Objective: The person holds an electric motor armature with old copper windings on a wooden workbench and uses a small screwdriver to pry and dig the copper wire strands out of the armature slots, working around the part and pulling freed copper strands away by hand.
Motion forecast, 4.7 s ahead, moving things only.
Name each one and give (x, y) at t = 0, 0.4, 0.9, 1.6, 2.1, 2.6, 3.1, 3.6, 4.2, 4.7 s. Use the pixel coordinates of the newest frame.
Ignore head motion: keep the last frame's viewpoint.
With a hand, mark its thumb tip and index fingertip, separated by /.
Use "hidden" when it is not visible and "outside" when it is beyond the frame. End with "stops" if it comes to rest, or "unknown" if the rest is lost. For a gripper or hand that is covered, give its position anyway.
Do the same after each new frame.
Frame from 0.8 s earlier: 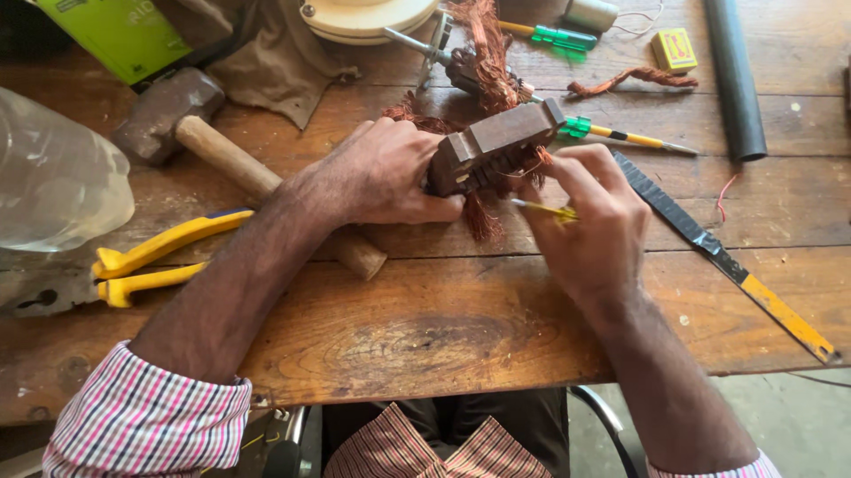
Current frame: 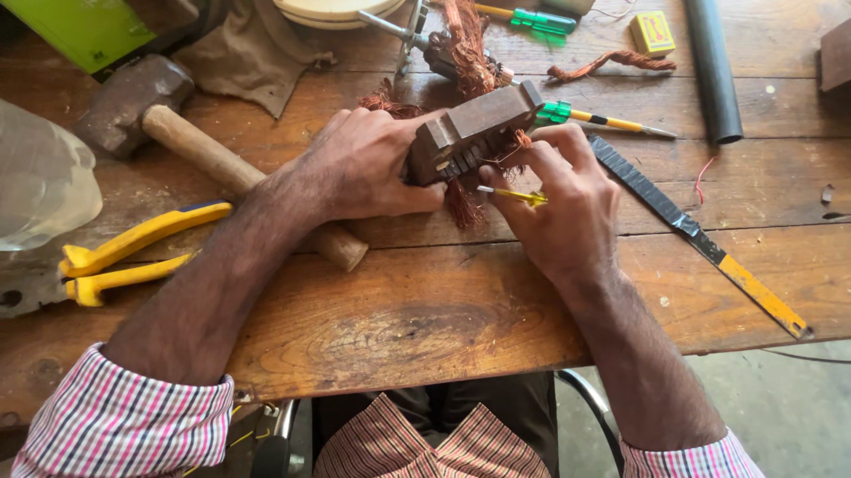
small yellow-handled screwdriver: (523, 197) (526, 193) (531, 184) (544, 169) (554, 167) (547, 162) (527, 173) (584, 154) (583, 171) (517, 205)
left hand: (437, 195)/(447, 129) (436, 194)/(424, 154) (436, 194)/(428, 156) (435, 196)/(421, 163) (436, 193)/(418, 158) (435, 198)/(405, 169) (434, 198)/(408, 166) (437, 196)/(417, 157) (437, 197)/(440, 109) (437, 198)/(421, 160)
right hand: (486, 172)/(511, 158) (487, 177)/(518, 160) (508, 172)/(521, 154) (516, 159)/(515, 117) (494, 164)/(523, 126) (506, 164)/(519, 148) (512, 176)/(527, 143) (530, 157)/(541, 125) (539, 150)/(544, 137) (483, 185)/(493, 172)

